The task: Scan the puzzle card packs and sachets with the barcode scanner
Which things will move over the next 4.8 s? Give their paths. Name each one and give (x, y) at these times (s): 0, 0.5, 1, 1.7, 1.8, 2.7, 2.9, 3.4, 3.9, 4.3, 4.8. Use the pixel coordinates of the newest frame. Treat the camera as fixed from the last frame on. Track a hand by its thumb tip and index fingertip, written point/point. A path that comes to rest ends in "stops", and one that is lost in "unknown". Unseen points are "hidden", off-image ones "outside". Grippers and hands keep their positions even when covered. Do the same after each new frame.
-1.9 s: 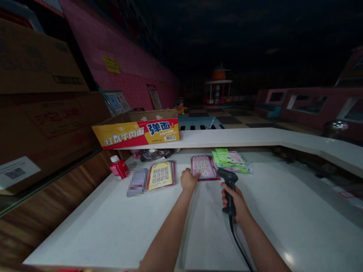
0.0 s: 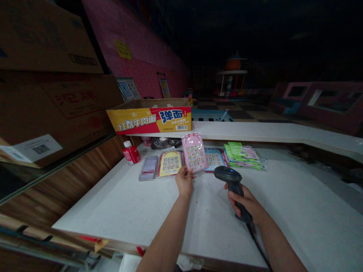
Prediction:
black barcode scanner: (234, 189) (235, 188) (239, 186) (238, 186) (238, 186) (243, 182) (245, 181) (244, 180) (244, 181) (237, 186) (235, 188)
pink puzzle card pack: (195, 153) (194, 153) (190, 154) (175, 164) (175, 164) (171, 163) stops
blue puzzle card pack: (214, 159) (214, 159) (214, 159) (214, 159) (214, 159) (214, 159) (214, 159) (213, 157) (207, 160) (196, 152) (196, 152)
left hand: (192, 168)/(191, 168) (193, 168)/(191, 168) (189, 167)/(188, 166) (170, 169)/(164, 164) (180, 170)/(177, 165) (192, 172)/(193, 167) (201, 167)/(199, 162) (207, 166)/(199, 165) (203, 166)/(199, 168) (193, 166)/(191, 166) (193, 166)/(191, 167)
right hand: (228, 192)/(225, 189) (229, 189)/(225, 185) (232, 182)/(229, 181) (231, 183)/(228, 182) (231, 183)/(228, 182) (237, 179)/(236, 178) (239, 177)/(238, 178) (238, 174)/(238, 177) (238, 175)/(237, 177) (231, 184)/(227, 180) (228, 190)/(227, 188)

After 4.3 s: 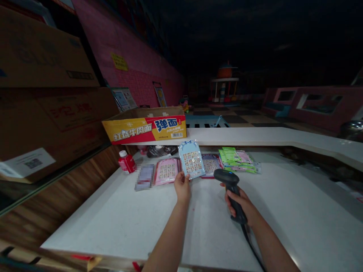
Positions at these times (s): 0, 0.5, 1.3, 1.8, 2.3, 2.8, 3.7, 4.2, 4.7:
black barcode scanner: (232, 191) (231, 194) (236, 190) (237, 190) (237, 190) (237, 190) (241, 185) stops
blue puzzle card pack: (192, 159) (191, 160) (192, 161) (168, 170) (168, 172) (165, 172) stops
purple puzzle card pack: (211, 165) (211, 165) (211, 165) (211, 165) (211, 165) (211, 165) (209, 164) (204, 167) (200, 163)
left hand: (190, 173)/(188, 174) (189, 174)/(187, 175) (188, 174)/(187, 172) (162, 176)/(160, 172) (184, 180)/(181, 176) (180, 177)/(178, 173) (205, 173)/(196, 168) (200, 174)/(196, 175) (198, 177)/(193, 177)
right hand: (226, 190)/(223, 186) (224, 195)/(223, 193) (228, 186)/(227, 186) (228, 186)/(227, 186) (228, 187)/(228, 187) (230, 186)/(229, 186) (234, 180)/(234, 180) stops

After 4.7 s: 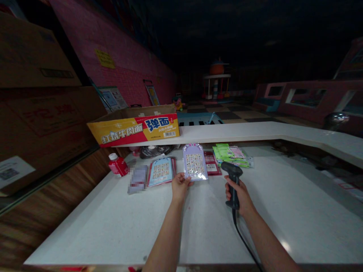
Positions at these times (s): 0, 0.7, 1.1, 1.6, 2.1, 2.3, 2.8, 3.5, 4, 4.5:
black barcode scanner: (234, 182) (225, 190) (226, 190) (229, 187) (229, 187) (229, 187) (229, 187) (229, 187) (234, 183) (233, 182)
purple puzzle card pack: (195, 162) (184, 159) (185, 159) (181, 158) (164, 171) (165, 173) (166, 171) (159, 171) stops
left hand: (192, 177)/(187, 176) (183, 174)/(180, 174) (184, 174)/(181, 174) (179, 171)/(177, 171) (156, 179)/(156, 177) (156, 181)/(151, 177) (182, 180)/(180, 176) (169, 180)/(171, 178) (180, 178)/(182, 173) (200, 171)/(190, 168)
right hand: (226, 179)/(226, 178) (217, 193)/(217, 190) (218, 192)/(217, 189) (221, 185)/(221, 184) (221, 185)/(221, 184) (221, 185)/(221, 184) (222, 185)/(221, 184) (222, 185)/(221, 184) (226, 180)/(227, 180) (226, 177)/(227, 179)

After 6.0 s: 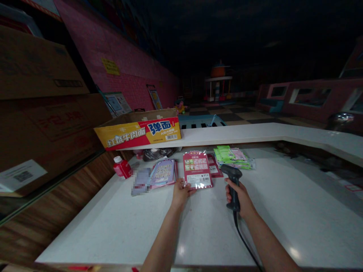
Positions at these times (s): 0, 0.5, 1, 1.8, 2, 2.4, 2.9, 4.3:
black barcode scanner: (233, 184) (226, 189) (225, 191) (226, 190) (228, 189) (230, 189) (230, 188) (234, 184)
red-backed puzzle card pack: (197, 169) (186, 162) (188, 162) (187, 162) (188, 162) (173, 161) (165, 173) (164, 173)
red-backed puzzle card pack: (213, 165) (213, 165) (213, 165) (213, 165) (213, 165) (213, 165) (213, 165) (206, 165)
left hand: (193, 181)/(186, 181) (184, 175)/(182, 174) (184, 175)/(183, 174) (184, 175)/(183, 174) (185, 176)/(183, 174) (168, 175)/(165, 173) (152, 180)/(149, 178) (197, 174)/(193, 171)
right hand: (227, 179)/(227, 181) (219, 190)/(218, 186) (217, 194)/(217, 191) (218, 192)/(218, 189) (219, 189)/(220, 187) (222, 186)/(222, 186) (222, 186)/(222, 186) (227, 180)/(229, 181)

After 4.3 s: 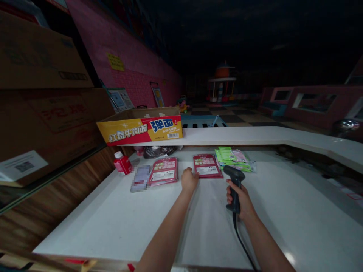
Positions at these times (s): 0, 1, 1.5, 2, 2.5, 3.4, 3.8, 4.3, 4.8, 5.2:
black barcode scanner: (235, 186) (232, 186) (232, 185) (225, 191) (227, 190) (232, 189) (231, 189) (232, 189) (232, 189) (234, 187)
red-backed puzzle card pack: (206, 165) (199, 166) (195, 166) (188, 162) (189, 162) (170, 165) (165, 171) stops
right hand: (228, 181)/(229, 183) (226, 180)/(227, 182) (224, 182)/(225, 182) (218, 193)/(217, 189) (219, 191)/(219, 189) (223, 185)/(224, 186) (223, 186)/(223, 186) (224, 186)/(224, 186) (224, 186)/(224, 186) (227, 183)/(227, 184)

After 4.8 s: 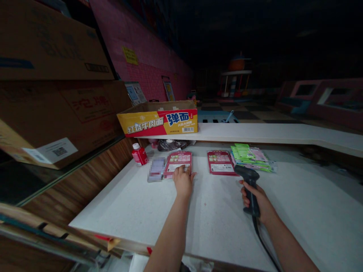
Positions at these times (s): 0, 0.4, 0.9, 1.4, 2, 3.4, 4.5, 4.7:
red-backed puzzle card pack: (221, 162) (221, 162) (221, 161) (221, 161) (206, 154) (204, 155) (178, 162) (178, 162)
left hand: (194, 174)/(191, 167) (196, 171)/(194, 164) (212, 165)/(207, 162) (217, 165)/(213, 165) (200, 166)/(199, 166) (195, 165)/(195, 164) (189, 174)/(193, 168) (189, 174)/(191, 170)
right hand: (242, 182)/(241, 183) (246, 180)/(245, 181) (247, 177)/(247, 180) (246, 176)/(246, 179) (243, 179)/(242, 179) (240, 183)/(239, 182) stops

